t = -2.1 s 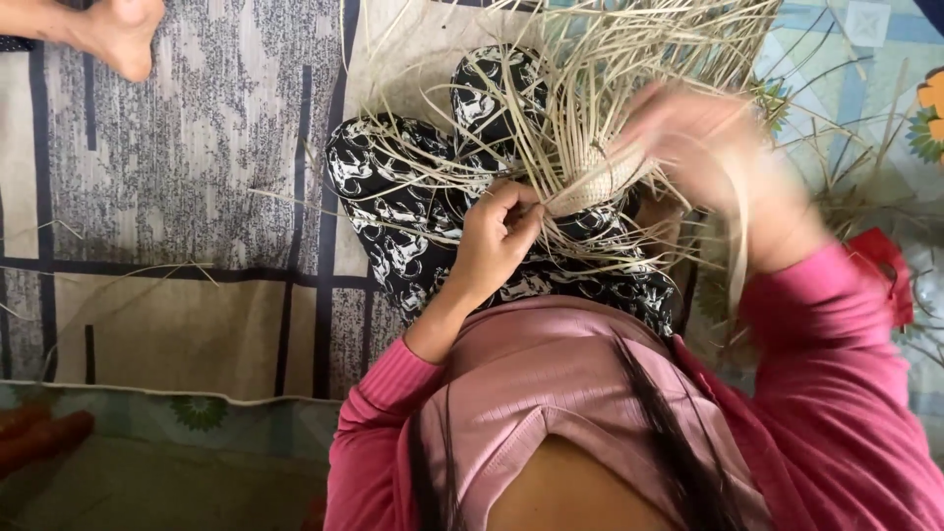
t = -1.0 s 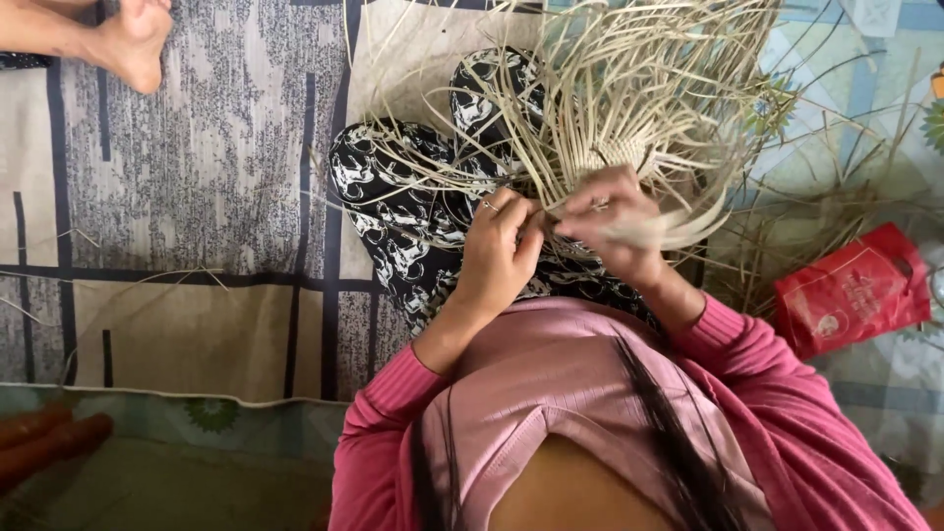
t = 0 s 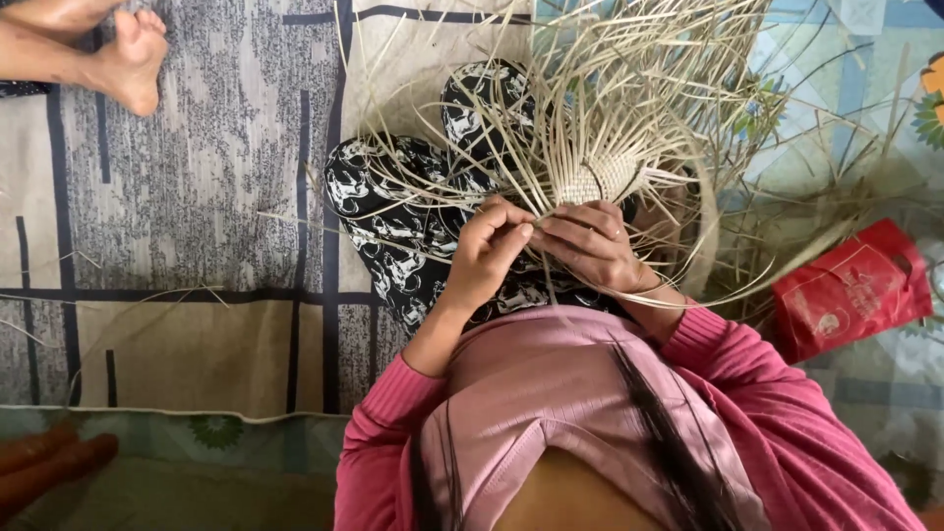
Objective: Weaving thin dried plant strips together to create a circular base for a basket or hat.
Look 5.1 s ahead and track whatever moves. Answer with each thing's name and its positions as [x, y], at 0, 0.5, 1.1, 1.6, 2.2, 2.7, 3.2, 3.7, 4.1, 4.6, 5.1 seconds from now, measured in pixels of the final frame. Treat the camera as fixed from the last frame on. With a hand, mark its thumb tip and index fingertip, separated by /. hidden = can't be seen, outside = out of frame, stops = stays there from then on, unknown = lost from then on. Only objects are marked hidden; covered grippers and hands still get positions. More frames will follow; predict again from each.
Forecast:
left hand: [529, 225]/[539, 228] [543, 230]/[547, 230] [528, 223]/[516, 237] [534, 228]/[541, 230] [529, 227]/[530, 218] [536, 235]/[535, 243] [526, 224]/[536, 226] [539, 233]/[549, 235] stops
right hand: [536, 238]/[532, 239] [548, 221]/[542, 209] [554, 239]/[540, 231] [534, 229]/[533, 216] [543, 248]/[536, 239] [543, 209]/[533, 192] [543, 239]/[544, 241] [545, 204]/[560, 203] [542, 210]/[542, 205] [565, 217]/[561, 221] [548, 207]/[545, 194]

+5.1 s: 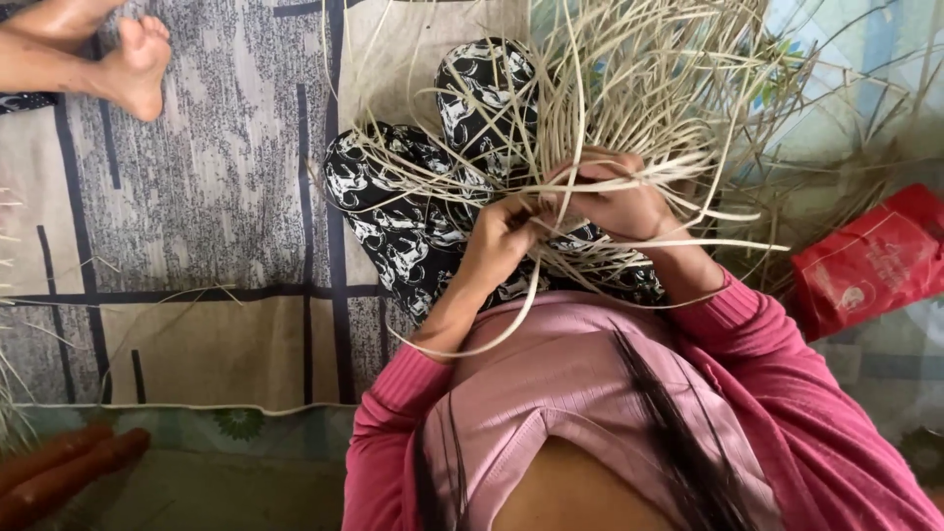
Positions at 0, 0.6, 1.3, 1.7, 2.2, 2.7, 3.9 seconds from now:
left hand: [549, 221]/[551, 221] [550, 234]/[552, 225] [546, 205]/[547, 219] [551, 211]/[550, 213] [537, 194]/[546, 200] [565, 182]/[551, 190] [570, 205]/[566, 226]
right hand: [551, 194]/[548, 181] [546, 212]/[554, 204] [566, 227]/[562, 221] [551, 192]/[560, 182] [550, 195]/[546, 186] [509, 204]/[516, 183] [571, 205]/[566, 192]

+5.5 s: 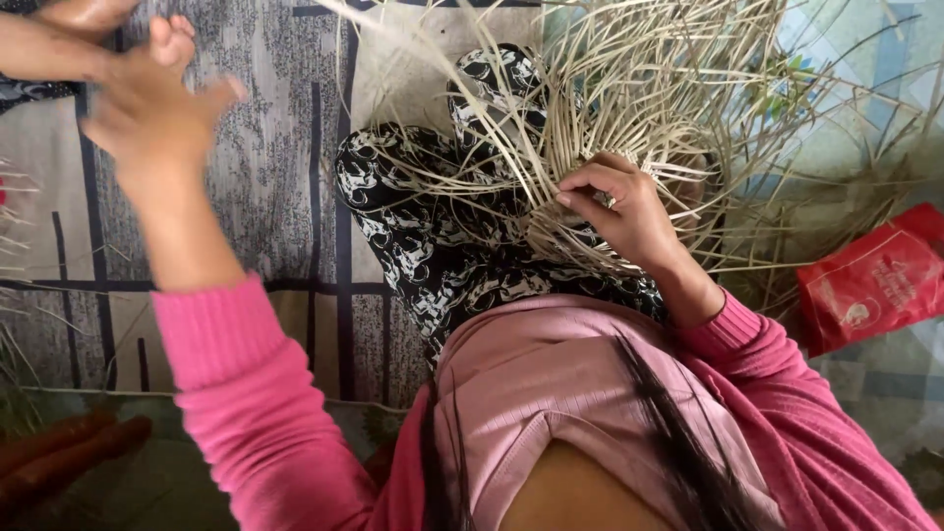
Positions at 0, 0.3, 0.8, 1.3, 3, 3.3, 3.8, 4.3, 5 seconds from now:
partly woven straw piece with long loose strips: [593, 168] [594, 166] [594, 169] [593, 181] [593, 183] [588, 187] [585, 197] [592, 188] [598, 183]
left hand: [218, 50]/[162, 74] [490, 167]/[495, 164] [503, 223]/[518, 210] [541, 221]/[530, 234] [539, 231]/[541, 233] [542, 229]/[542, 233] [542, 234]/[541, 236] [537, 232]/[545, 235] [537, 224]/[546, 227]
right hand: [562, 200]/[561, 192] [557, 196]/[555, 189] [557, 211]/[554, 189] [609, 280]/[616, 216] unknown

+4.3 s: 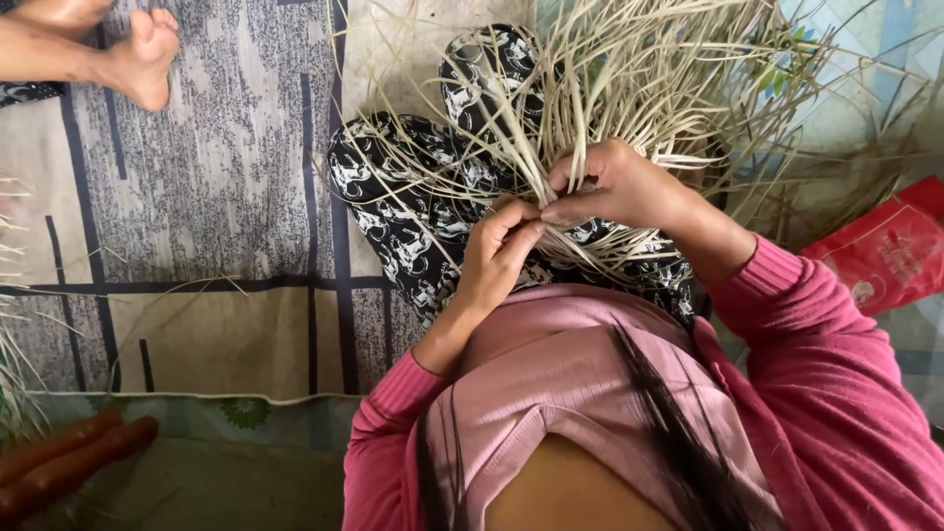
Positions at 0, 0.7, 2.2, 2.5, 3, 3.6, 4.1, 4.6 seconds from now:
left hand: [539, 224]/[547, 227] [539, 216]/[548, 218] [541, 219]/[538, 211] [535, 225]/[544, 223] [539, 221]/[532, 205] [543, 218]/[520, 208] [541, 219]/[542, 234] [526, 207]/[538, 208]
right hand: [549, 218]/[549, 204] [559, 241]/[552, 237] [547, 219]/[544, 217] [542, 216]/[546, 201] [541, 242]/[545, 238] [532, 189]/[538, 184] [538, 212]/[535, 200] [553, 218]/[549, 218]

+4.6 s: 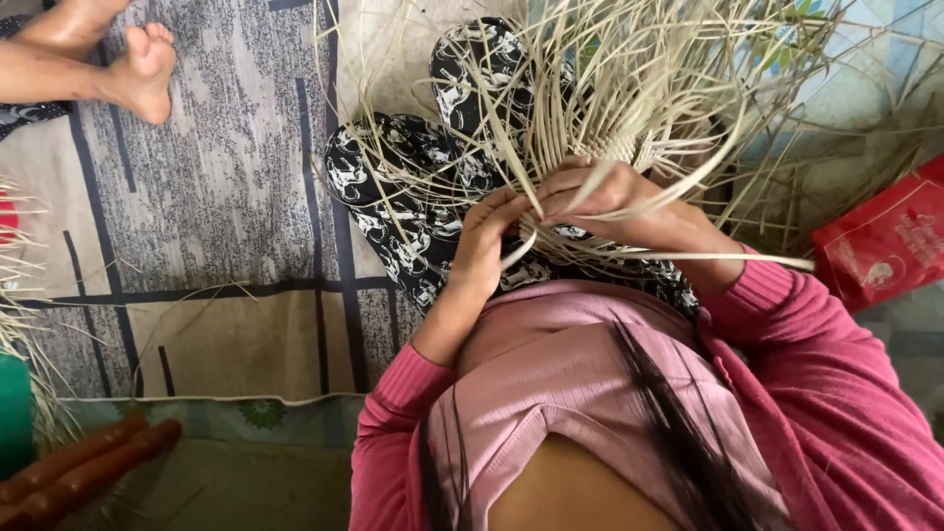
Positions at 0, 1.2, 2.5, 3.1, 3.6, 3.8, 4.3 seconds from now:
left hand: [524, 203]/[537, 204] [555, 213]/[559, 209] [551, 208]/[551, 203] [562, 217]/[561, 211] [549, 204]/[554, 207] [551, 202]/[553, 202] [561, 204]/[561, 209]
right hand: [550, 214]/[547, 214] [534, 187]/[545, 189] [548, 182]/[550, 175] [543, 186]/[547, 174] [562, 214]/[573, 219] [570, 217]/[573, 224] [539, 186]/[552, 169]

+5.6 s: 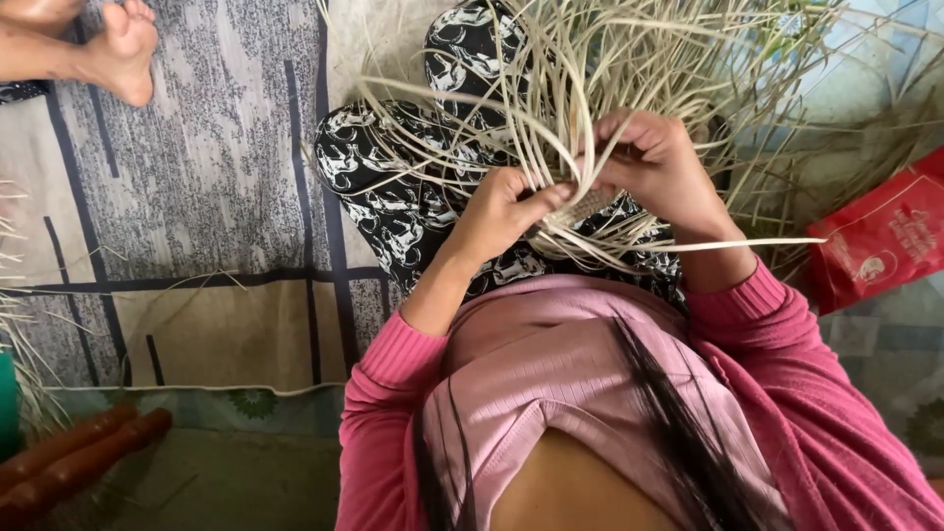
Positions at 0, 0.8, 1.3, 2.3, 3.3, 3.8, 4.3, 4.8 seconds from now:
partly woven straw piece with long loose strips: [593, 174] [600, 170] [592, 165] [591, 153] [587, 110] [586, 105] [581, 109] [593, 138]
left hand: [577, 183]/[563, 211] [563, 182]/[559, 182] [540, 158]/[539, 150] [541, 170]/[541, 163] [518, 155]/[539, 145] [515, 143]/[525, 148] [519, 156]/[512, 147] [472, 152]/[494, 183]
right hand: [585, 169]/[588, 157] [584, 184]/[582, 168] [576, 163]/[565, 151] [795, 195]/[852, 151] [583, 164]/[581, 92] [583, 173]/[587, 99] [580, 174]/[583, 102] [564, 219]/[571, 188]

